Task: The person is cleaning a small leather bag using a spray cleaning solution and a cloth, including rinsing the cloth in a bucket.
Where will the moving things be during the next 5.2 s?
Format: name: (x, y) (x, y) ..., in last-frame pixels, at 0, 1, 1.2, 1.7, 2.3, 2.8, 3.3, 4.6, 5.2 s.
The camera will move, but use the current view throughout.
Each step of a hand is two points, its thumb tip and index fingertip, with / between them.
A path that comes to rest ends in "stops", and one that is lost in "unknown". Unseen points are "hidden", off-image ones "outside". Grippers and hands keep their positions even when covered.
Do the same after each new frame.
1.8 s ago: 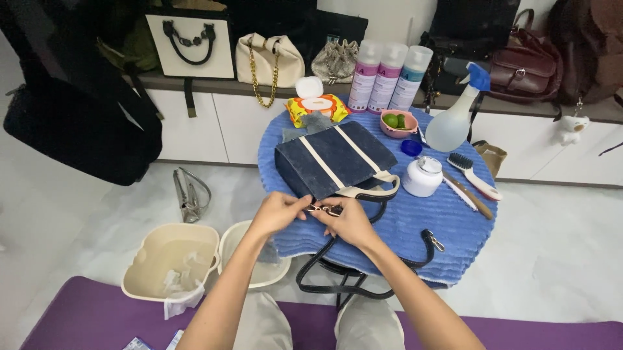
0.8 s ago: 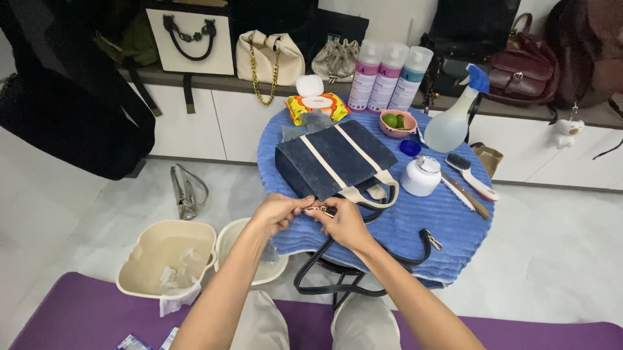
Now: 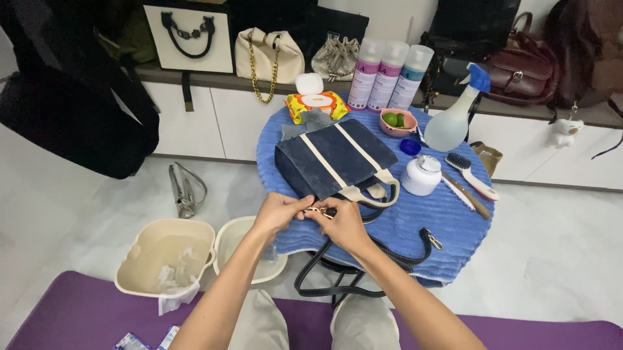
navy handbag with cream stripes: (335, 159) (338, 162) (338, 162) (338, 162) (338, 162) (338, 162) (338, 162) (337, 155) (362, 147)
black shoulder strap: (339, 284) (424, 162) (443, 152) (443, 135) (388, 32) (371, 76) (370, 72) (358, 110) (358, 110)
left hand: (312, 199)/(305, 213) (447, 190)/(422, 125) (469, 195)/(466, 198) (415, 96)/(407, 127) outside (351, 58)/(347, 73) (348, 76)/(347, 95) (345, 210)/(365, 193) (340, 126)/(361, 121)
right hand: (307, 216)/(312, 209) (416, 88)/(418, 76) (449, 72)/(461, 67) (503, 74)/(475, 77) (362, 83)/(368, 68) (381, 75)/(382, 69) (393, 70)/(379, 60) (371, 114)/(362, 108) (367, 176)/(371, 153)

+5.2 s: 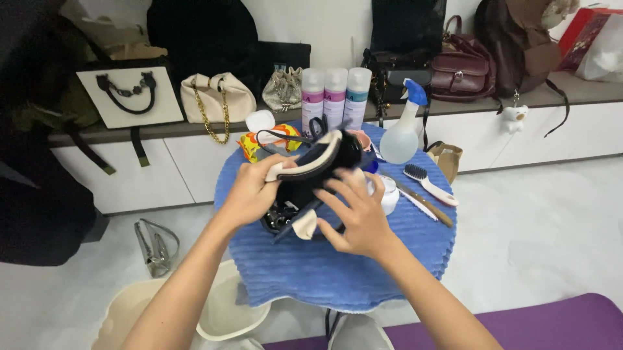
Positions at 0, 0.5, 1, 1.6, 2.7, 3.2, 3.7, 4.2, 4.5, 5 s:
navy handbag with cream stripes: (310, 187) (326, 210) (328, 221) (330, 223) (329, 229) (326, 233) (326, 226) (304, 182) (305, 212) (305, 218)
left hand: (277, 175)/(297, 168) (292, 177)/(307, 171) (307, 194)/(320, 193) (312, 197)/(320, 204) (315, 208)/(321, 215) (316, 211)/(321, 218) (309, 196)/(319, 204) (249, 151)/(254, 145) (257, 197)/(260, 198) (251, 202)/(251, 210)
right hand: (315, 220)/(315, 196) (335, 252)/(340, 255) (290, 214)/(287, 214) (313, 229)/(307, 230) (312, 217)/(316, 221) (337, 258)/(318, 254) (369, 266)/(367, 250) (365, 206)/(383, 176) (360, 220)/(382, 200) (348, 235)/(349, 234)

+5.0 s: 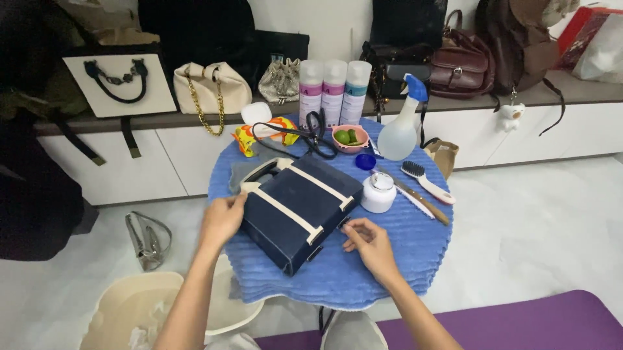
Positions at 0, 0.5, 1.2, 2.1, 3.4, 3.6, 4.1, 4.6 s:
navy handbag with cream stripes: (300, 210) (305, 209) (309, 196) (312, 207) (300, 191) (293, 178) (297, 185) (297, 185)
grey cloth: (243, 173) (243, 173) (243, 173) (249, 171) (225, 174) stops
left hand: (246, 192)/(246, 201) (313, 217)/(300, 198) (286, 197)/(280, 177) (248, 175)/(250, 170) (268, 184)/(247, 179) (255, 164)/(243, 187) (231, 186)/(231, 186) (117, 291)/(125, 301)
right hand: (344, 228)/(344, 226) (316, 209)/(315, 188) (353, 206)/(358, 181) (382, 188)/(366, 181) (346, 196)/(359, 190) (338, 203)/(353, 184) (335, 214)/(333, 200) (165, 274)/(155, 273)

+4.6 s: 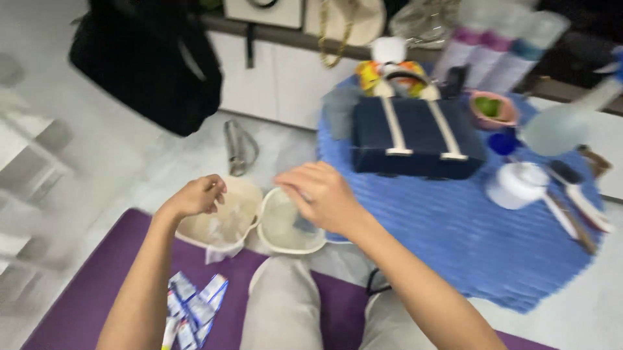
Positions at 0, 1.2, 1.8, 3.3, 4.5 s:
white wipe: (224, 252) (221, 211) (236, 195) (239, 197) (225, 193)
white wipe: hidden (223, 202) (223, 202) (204, 186) (209, 196)
left hand: (221, 183)/(224, 195) (228, 213)/(229, 216) (232, 227)/(232, 228) (215, 188)/(213, 188) (209, 188)/(214, 188)
right hand: (281, 186)/(274, 181) (239, 195)/(221, 209) (255, 178)/(241, 187) (253, 178)/(247, 192) (221, 186)/(227, 193)

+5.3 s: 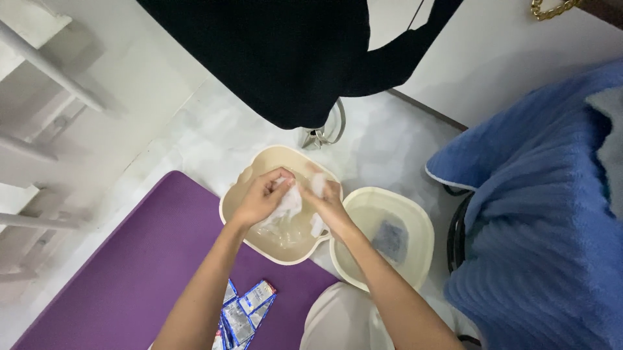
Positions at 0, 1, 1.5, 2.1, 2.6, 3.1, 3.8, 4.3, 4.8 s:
white wipe: (318, 202) (319, 204) (312, 202) (318, 230) (345, 207) (325, 199) (316, 188) (310, 177) (296, 202)
white wipe: (286, 201) (270, 189) (267, 191) (276, 190) (275, 189) (276, 188) (306, 183) (306, 177) (292, 202)
left hand: (290, 179)/(298, 179) (258, 161)/(266, 166) (262, 162)/(261, 159) (276, 162)/(286, 165) (254, 160)/(266, 165) (269, 155)/(274, 165) (322, 222)/(315, 210) (294, 186)/(275, 163) (295, 185)/(296, 191)
right hand: (290, 181)/(322, 178) (324, 188)/(327, 177) (328, 188)/(327, 170) (286, 179)/(283, 179) (315, 173)/(310, 178) (322, 188)/(324, 169) (324, 148)/(314, 149) (306, 167)/(301, 143) (298, 179)/(296, 194)

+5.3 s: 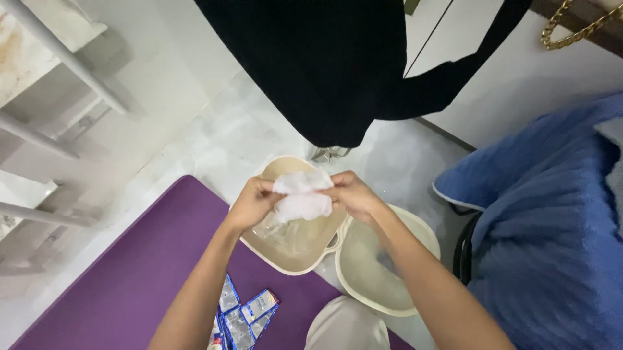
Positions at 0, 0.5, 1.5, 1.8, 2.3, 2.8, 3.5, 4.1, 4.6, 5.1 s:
white wipe: (303, 196) (301, 205) (318, 205) (314, 200) (325, 206) (297, 207) (299, 185) (286, 201) (284, 209) (298, 206)
white wipe: (301, 194) (298, 205) (314, 204) (313, 199) (324, 205) (296, 207) (299, 184) (284, 199) (283, 209) (297, 206)
left hand: (288, 194)/(294, 195) (282, 195)/(286, 202) (302, 206)/(304, 198) (305, 199)/(305, 189) (310, 208)/(327, 192) (294, 212)/(297, 210) (288, 198)/(292, 184) (291, 241)/(284, 215) (280, 208)/(277, 213) (291, 200)/(296, 209)
right hand: (314, 192)/(313, 186) (331, 192)/(317, 196) (320, 210)/(318, 189) (311, 189)/(302, 196) (315, 210)/(320, 201) (309, 211)/(311, 215) (303, 191)/(303, 199) (296, 212)/(301, 223) (290, 218)/(301, 226) (314, 212)/(319, 212)

